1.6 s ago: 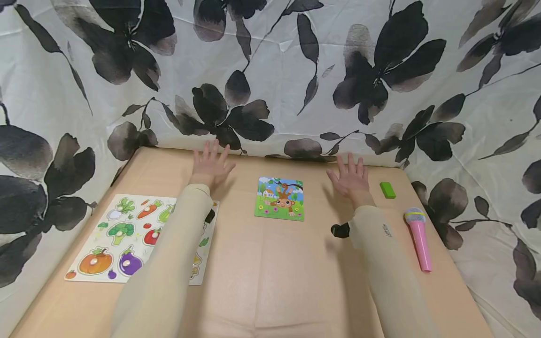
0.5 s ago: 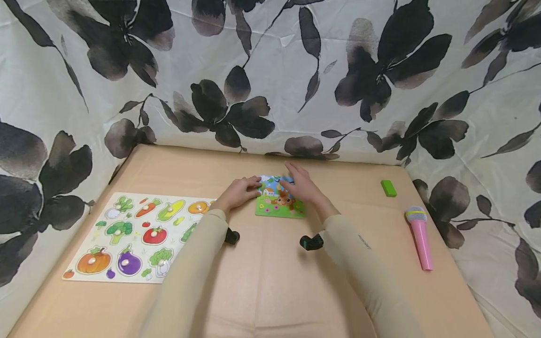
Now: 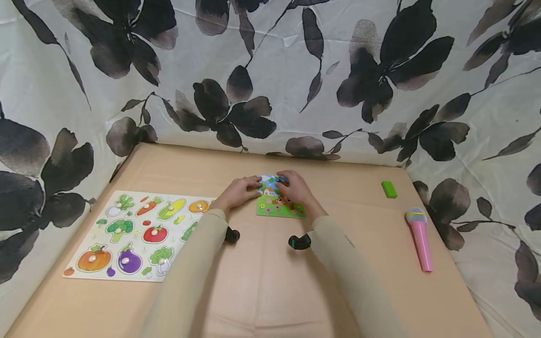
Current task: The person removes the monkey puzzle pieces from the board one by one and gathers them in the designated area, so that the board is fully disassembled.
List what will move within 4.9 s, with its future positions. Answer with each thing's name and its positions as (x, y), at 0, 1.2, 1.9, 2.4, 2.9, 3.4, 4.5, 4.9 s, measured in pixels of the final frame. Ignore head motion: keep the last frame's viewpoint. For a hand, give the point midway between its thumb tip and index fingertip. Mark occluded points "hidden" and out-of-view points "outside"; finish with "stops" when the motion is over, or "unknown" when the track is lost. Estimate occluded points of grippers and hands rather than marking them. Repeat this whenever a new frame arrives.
jigsaw piece with sky and leaves: (268, 182) (268, 182) (267, 182) (268, 181) (268, 181) (270, 182) (302, 176) (314, 178)
right hand: (275, 179) (265, 182) (264, 182) (264, 182) (264, 181) (264, 184) (303, 174) (316, 176)

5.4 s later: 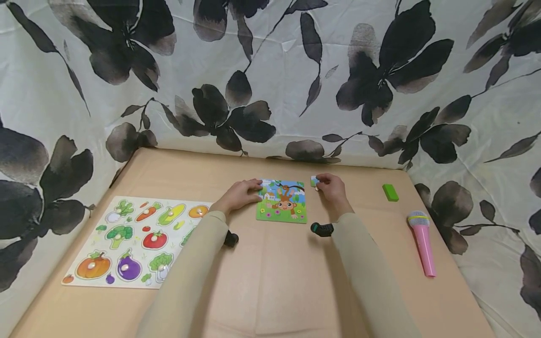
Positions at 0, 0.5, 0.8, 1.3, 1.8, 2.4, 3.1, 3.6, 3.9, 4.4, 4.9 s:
jigsaw piece with branch and monkey tail: (282, 188) (282, 188) (282, 188) (282, 188) (282, 188) (278, 187) (278, 187) (278, 187) (279, 188) (283, 186) (294, 183)
right hand: (316, 181) (316, 181) (316, 181) (293, 177) (280, 183) (273, 188) (272, 190) (272, 190) (274, 188) (278, 186) (288, 181)

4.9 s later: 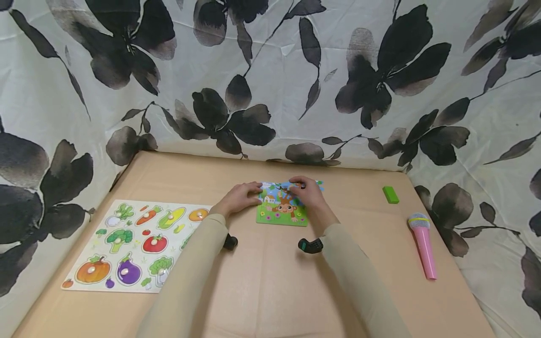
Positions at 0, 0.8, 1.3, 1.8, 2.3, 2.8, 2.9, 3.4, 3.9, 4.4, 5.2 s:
jigsaw piece with branch and monkey tail: (294, 186) (323, 182) (331, 186) (331, 187) (330, 187) (329, 187) (329, 187) (334, 188) stops
right hand: (288, 184) (324, 181) (334, 185) (335, 186) (332, 186) (332, 187) (331, 186) (299, 186) (293, 193) (292, 195) (289, 197)

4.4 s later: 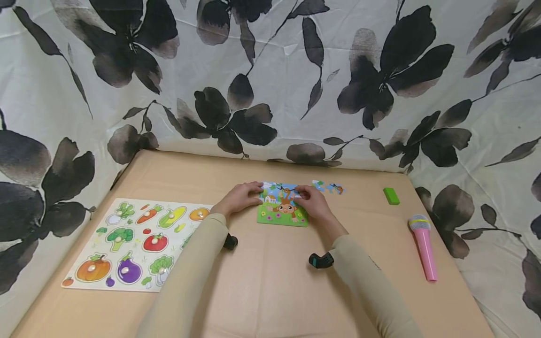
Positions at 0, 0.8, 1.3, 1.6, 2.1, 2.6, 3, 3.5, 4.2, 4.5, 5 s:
jigsaw piece with branch and sky: (294, 192) (294, 193) (295, 194) (294, 193) (294, 193) (294, 194) (293, 194) (293, 192) (308, 190) (321, 187) (344, 187)
right hand: (293, 195) (290, 197) (289, 198) (288, 199) (289, 198) (288, 199) (287, 198) (289, 193) (309, 185) (323, 184) (348, 185)

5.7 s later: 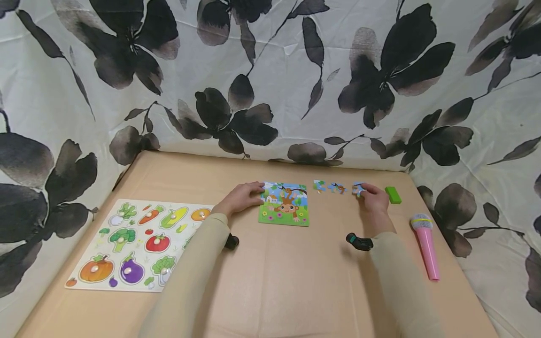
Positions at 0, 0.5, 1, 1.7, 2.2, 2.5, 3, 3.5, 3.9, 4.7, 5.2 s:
right hand: (363, 188) (361, 190) (360, 191) (343, 180) (302, 186) (289, 192) (279, 193) (275, 199) (272, 199) stops

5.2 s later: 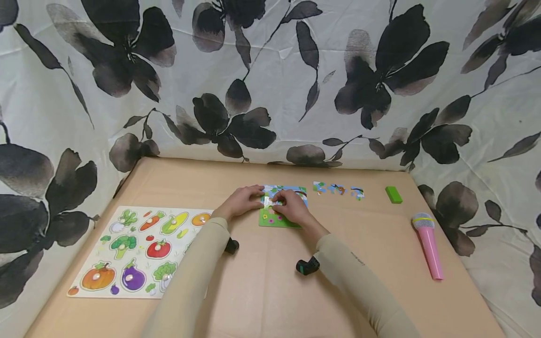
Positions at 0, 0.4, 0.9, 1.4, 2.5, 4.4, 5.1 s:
jigsaw piece with small house: (270, 202) (271, 202) (273, 201) (274, 202) (319, 195) (319, 199) (324, 200)
right hand: (271, 206) (270, 206) (270, 206) (272, 204) (313, 194) (321, 197) (288, 197)

